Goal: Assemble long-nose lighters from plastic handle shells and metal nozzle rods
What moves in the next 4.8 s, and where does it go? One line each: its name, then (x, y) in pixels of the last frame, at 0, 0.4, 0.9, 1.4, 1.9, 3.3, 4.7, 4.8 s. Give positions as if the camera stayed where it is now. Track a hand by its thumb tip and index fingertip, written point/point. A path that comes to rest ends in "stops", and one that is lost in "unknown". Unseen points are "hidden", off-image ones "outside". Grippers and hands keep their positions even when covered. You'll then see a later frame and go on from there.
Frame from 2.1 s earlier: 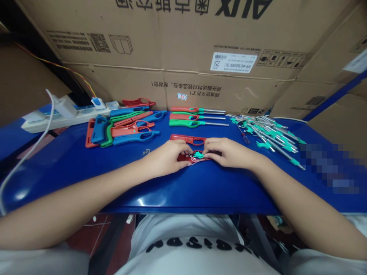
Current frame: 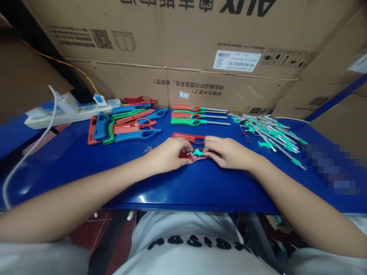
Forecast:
left hand: (191, 162)/(193, 154) (192, 163)/(193, 154) (192, 163)/(194, 154) (191, 161)/(194, 159) (194, 159)/(194, 161) (193, 166)/(192, 156) (199, 158)/(197, 159) (199, 158)/(197, 159)
right hand: (206, 153)/(206, 157) (205, 156)/(205, 160) (206, 156)/(207, 159) (206, 155)/(207, 159) (205, 156)/(206, 159) (205, 157)/(204, 160) (202, 161)/(201, 160) (202, 161)/(201, 160)

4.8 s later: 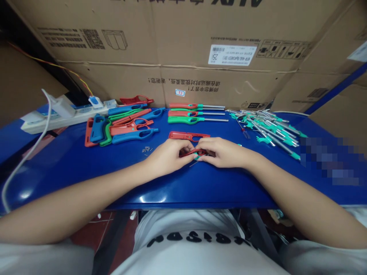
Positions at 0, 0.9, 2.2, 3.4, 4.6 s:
left hand: (197, 156)/(195, 157) (191, 155)/(193, 149) (193, 152)/(196, 147) (191, 151)/(200, 145) (191, 152)/(196, 151)
right hand: (200, 159)/(199, 158) (201, 153)/(195, 147) (203, 153)/(197, 148) (202, 152)/(198, 148) (209, 153)/(204, 155)

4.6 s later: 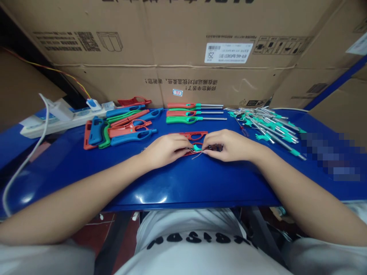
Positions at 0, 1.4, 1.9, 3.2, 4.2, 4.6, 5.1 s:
red handle shell with nozzle rod and green trigger: (194, 150) (195, 150) (197, 150) (201, 149) (203, 150) (203, 150) (198, 152)
left hand: (190, 151)/(194, 151) (192, 154)/(194, 152) (189, 158)/(200, 147) (183, 157)/(205, 152) (184, 155)/(205, 152) (189, 157)/(205, 149) (199, 143)/(200, 134)
right hand: (208, 153)/(203, 154) (206, 154)/(203, 155) (238, 119)/(230, 112) (268, 113)/(267, 111) (253, 118)/(255, 116) (264, 110)/(264, 111) (220, 109)/(220, 109)

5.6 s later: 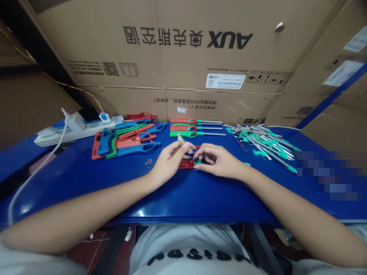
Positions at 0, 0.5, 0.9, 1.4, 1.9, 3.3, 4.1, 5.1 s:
small white piezo igniter: (182, 141) (189, 145) (193, 147) (193, 153) stops
left hand: (193, 144)/(194, 147) (194, 145)/(197, 151) (196, 146)/(197, 152) (196, 149)/(194, 159) (198, 150)/(195, 160) (197, 151)/(193, 159) (197, 152)/(186, 161) (196, 158)/(197, 157)
right hand: (196, 167)/(195, 161) (199, 161)/(200, 161) (200, 154)/(201, 153) (200, 153)/(200, 157) (201, 152)/(201, 156) (200, 153)/(200, 156) (199, 155)/(200, 158) (200, 151)/(205, 155)

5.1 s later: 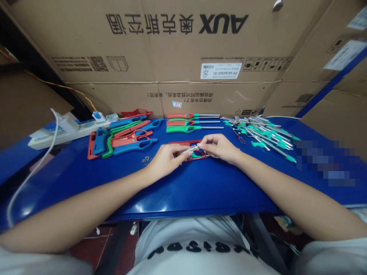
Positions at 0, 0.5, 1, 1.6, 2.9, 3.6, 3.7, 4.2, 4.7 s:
small white piezo igniter: (192, 149) (192, 150) (192, 148) (193, 149) (187, 155) stops
left hand: (193, 153)/(194, 151) (194, 154)/(195, 154) (193, 152)/(194, 152) (194, 153)/(195, 154) (185, 157)/(186, 158) (185, 158)/(186, 159) (186, 159)/(185, 160) (186, 158)/(185, 160) (186, 161)/(183, 162)
right hand: (196, 145)/(202, 149) (194, 147)/(201, 150) (195, 142)/(202, 150) (195, 144)/(201, 149) (198, 140)/(201, 143) (191, 154)/(193, 146) stops

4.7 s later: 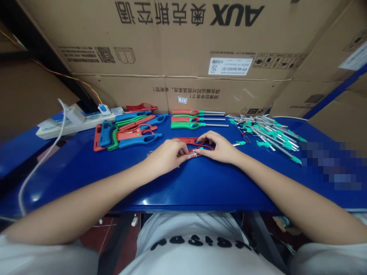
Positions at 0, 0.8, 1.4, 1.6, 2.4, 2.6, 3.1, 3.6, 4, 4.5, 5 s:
red handle cover shell: (190, 141) (190, 141) (191, 140) (193, 141) (197, 143) (197, 146) (197, 150) stops
left hand: (191, 157)/(187, 158) (194, 158)/(197, 152) (192, 156)/(201, 157) (192, 156)/(201, 156) (190, 148)/(193, 141) (192, 152)/(194, 146) (190, 156)/(191, 151) (191, 155)/(192, 150) (191, 156)/(191, 150) (191, 155)/(191, 150) (188, 155)/(190, 151)
right hand: (197, 150)/(197, 143) (209, 152)/(207, 151) (213, 142)/(203, 143) (212, 143)/(206, 144) (206, 141)/(203, 138) (204, 151)/(202, 142) (205, 155)/(203, 148) (205, 155)/(203, 148) (205, 156)/(203, 149) (205, 155)/(202, 148) (208, 154)/(204, 150)

